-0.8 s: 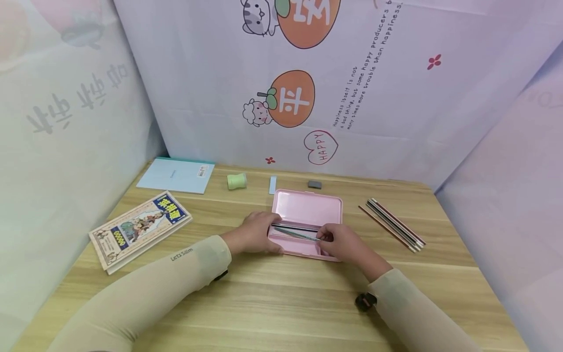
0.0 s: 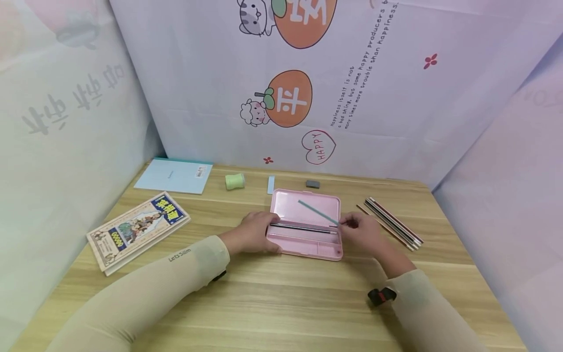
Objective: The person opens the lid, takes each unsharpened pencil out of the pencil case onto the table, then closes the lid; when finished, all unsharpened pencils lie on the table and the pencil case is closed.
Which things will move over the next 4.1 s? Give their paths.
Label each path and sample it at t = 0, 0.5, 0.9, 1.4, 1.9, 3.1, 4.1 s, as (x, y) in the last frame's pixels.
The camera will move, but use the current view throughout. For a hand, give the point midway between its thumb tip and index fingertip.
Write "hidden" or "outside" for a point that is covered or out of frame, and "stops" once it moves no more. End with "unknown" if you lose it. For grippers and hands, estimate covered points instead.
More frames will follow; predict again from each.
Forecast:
green pencil: (320, 213) (375, 203) (391, 210) (393, 216) (393, 218) stops
right hand: (346, 226) (393, 215) (408, 220) (411, 223) (405, 218) (327, 239) (320, 242)

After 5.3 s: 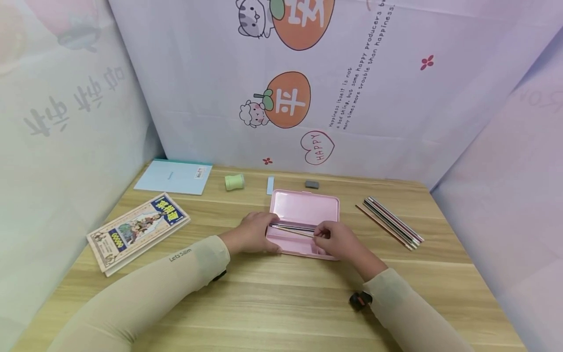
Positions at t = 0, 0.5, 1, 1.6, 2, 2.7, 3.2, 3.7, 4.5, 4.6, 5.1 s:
pale beige pencil: (296, 231) (313, 221) (350, 206) (382, 218) (384, 223) stops
right hand: (321, 239) (335, 230) (370, 218) (399, 228) (396, 227) (348, 225) (323, 234) (321, 236) (318, 240) stops

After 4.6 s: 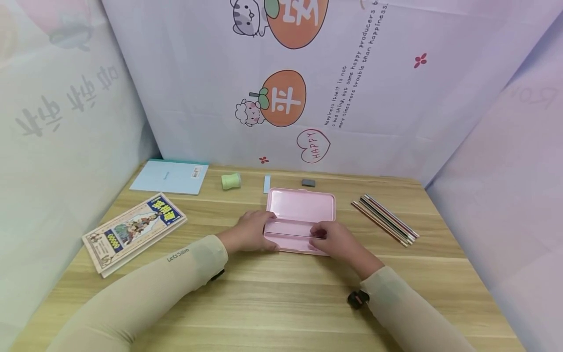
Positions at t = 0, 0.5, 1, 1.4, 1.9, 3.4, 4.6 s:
dark pencil: (295, 236) (295, 236) (296, 235) (297, 235) (295, 234) (375, 217) hidden
right hand: (315, 238) (313, 240) (312, 241) (313, 240) (312, 237) (391, 229) (350, 201)

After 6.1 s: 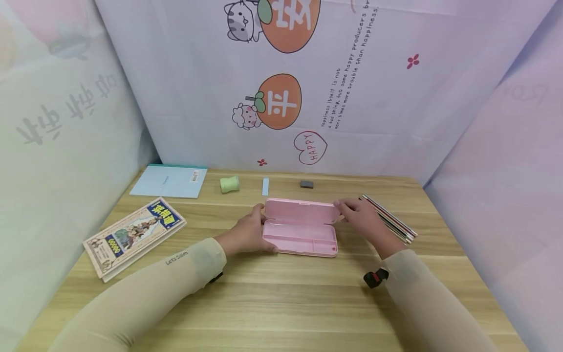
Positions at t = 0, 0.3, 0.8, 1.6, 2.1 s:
right hand: (339, 204) (336, 215) (325, 233) (324, 236) unknown

